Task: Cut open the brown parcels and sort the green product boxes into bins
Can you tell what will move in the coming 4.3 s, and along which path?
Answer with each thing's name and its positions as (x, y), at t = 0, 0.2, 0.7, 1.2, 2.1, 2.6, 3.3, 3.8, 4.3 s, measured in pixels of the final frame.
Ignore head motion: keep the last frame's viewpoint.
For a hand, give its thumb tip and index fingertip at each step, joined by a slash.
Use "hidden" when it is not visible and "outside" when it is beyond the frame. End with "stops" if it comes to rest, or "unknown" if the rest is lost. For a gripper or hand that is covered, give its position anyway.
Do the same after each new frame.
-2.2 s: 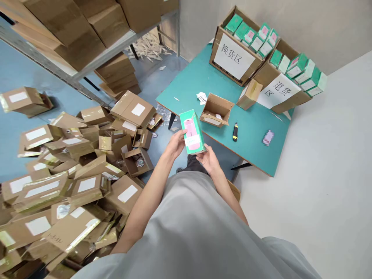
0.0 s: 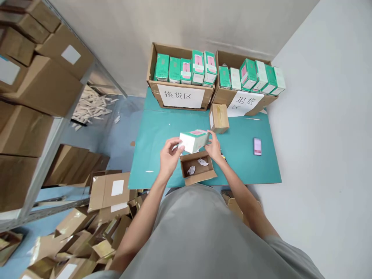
green and pink product box: (194, 140) (190, 143) (188, 140) (217, 145) (190, 62) (186, 66) (185, 71) stops
small crumpled white paper: hidden hidden hidden hidden (198, 149) (198, 149) (195, 151) (198, 147) (201, 142)
left hand: (186, 145)/(181, 143) (184, 161)/(179, 159) (187, 120)/(185, 121) (215, 141)/(213, 138) (183, 82)/(174, 78) (185, 87)/(179, 76) (182, 159)/(179, 147) (176, 158)/(178, 155) unknown
right hand: (203, 145)/(205, 131) (200, 140)/(199, 126) (188, 158)/(191, 155) (210, 154)/(206, 161) (187, 83)/(184, 82) unknown

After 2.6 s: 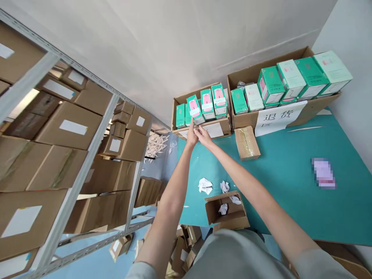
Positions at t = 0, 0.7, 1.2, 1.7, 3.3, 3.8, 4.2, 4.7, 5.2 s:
open brown cardboard box: (227, 211) (227, 211) (227, 211) (227, 211) (196, 254) outside outside hidden hidden
large crumpled white paper: (205, 186) (208, 184) (208, 189) hidden (186, 263) hidden hidden hidden hidden
small crumpled white paper: (224, 187) (223, 187) (223, 186) (223, 184) (195, 255) hidden hidden hidden hidden
left hand: (200, 125)/(194, 116) (215, 192)/(211, 177) (208, 191)/(211, 186) unknown

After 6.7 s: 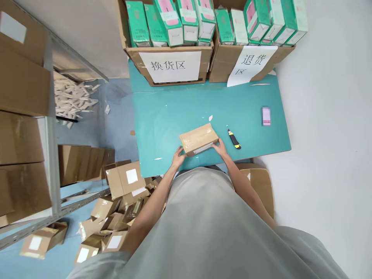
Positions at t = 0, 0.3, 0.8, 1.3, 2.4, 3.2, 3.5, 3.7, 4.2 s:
taped brown parcel: (199, 139) (196, 141) (195, 143) (196, 141) (198, 138) (197, 138) (197, 143) (197, 148) (197, 144)
left hand: (186, 154)/(186, 147) (180, 147)/(183, 149) (182, 156)/(181, 151) (180, 144)/(179, 143) (183, 144)/(183, 144) (184, 150)/(182, 148) (181, 145)/(180, 146) (180, 150)/(180, 150) (185, 156)/(184, 153)
right hand: (210, 143)/(212, 138) (209, 143)/(211, 142) (210, 150)/(210, 148) (212, 140)/(211, 141) (212, 141)/(211, 145) (212, 144)/(212, 146) (212, 139)/(213, 144) (213, 144)/(213, 148) (212, 150)/(211, 151)

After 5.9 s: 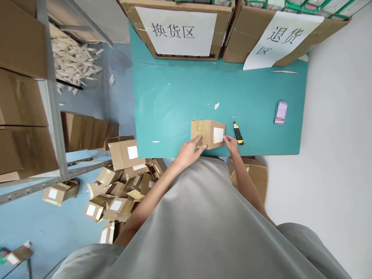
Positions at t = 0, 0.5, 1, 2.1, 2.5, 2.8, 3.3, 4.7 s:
taped brown parcel: (208, 134) (187, 134) (167, 135) (194, 126) (196, 130) (196, 130) (198, 134) (203, 127)
left hand: (205, 146)/(204, 137) (172, 134)/(169, 135) (163, 134)/(161, 135) (177, 123)/(175, 123) (181, 132)/(179, 129) (181, 131)/(181, 128) (182, 145)/(179, 140) (266, 121)/(270, 113)
right hand: (223, 134)/(222, 136) (199, 138)/(197, 140) (160, 153)/(157, 150) (212, 127)/(212, 131) (211, 131)/(214, 133) (211, 131)/(212, 129) (209, 146)/(214, 144) (271, 113)/(271, 110)

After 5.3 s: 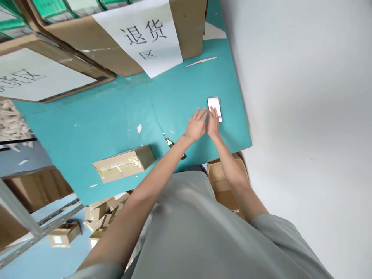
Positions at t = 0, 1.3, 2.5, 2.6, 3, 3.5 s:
taped brown parcel: (124, 164) (131, 163) stops
black and yellow utility knife: (174, 147) (130, 166) (124, 169) (124, 170) (135, 164) (120, 168)
left hand: (203, 124)/(207, 112) (109, 179)/(111, 163) (109, 178)/(110, 163) stops
right hand: (203, 116)/(204, 109) (121, 172)/(133, 164) unknown

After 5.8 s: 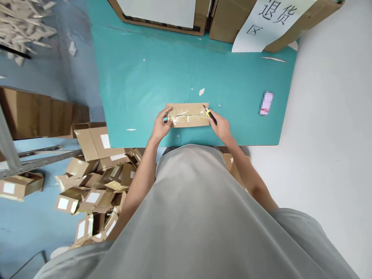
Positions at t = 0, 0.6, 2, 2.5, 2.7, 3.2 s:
taped brown parcel: (188, 115) (189, 115) (192, 113) (197, 122) (193, 123) (192, 123)
black and yellow utility knife: (211, 116) (222, 114) (219, 127) (219, 128) (214, 125) (185, 134)
left hand: (175, 119)/(172, 108) (175, 119)/(173, 109) (171, 118)/(170, 110) (182, 121)/(182, 112) (178, 117)/(179, 113) (178, 119)/(177, 113)
right hand: (207, 118)/(205, 112) (213, 115)/(212, 116) (210, 119)/(212, 122) (209, 123)/(213, 124) (204, 124)/(209, 124) (184, 137)/(184, 126)

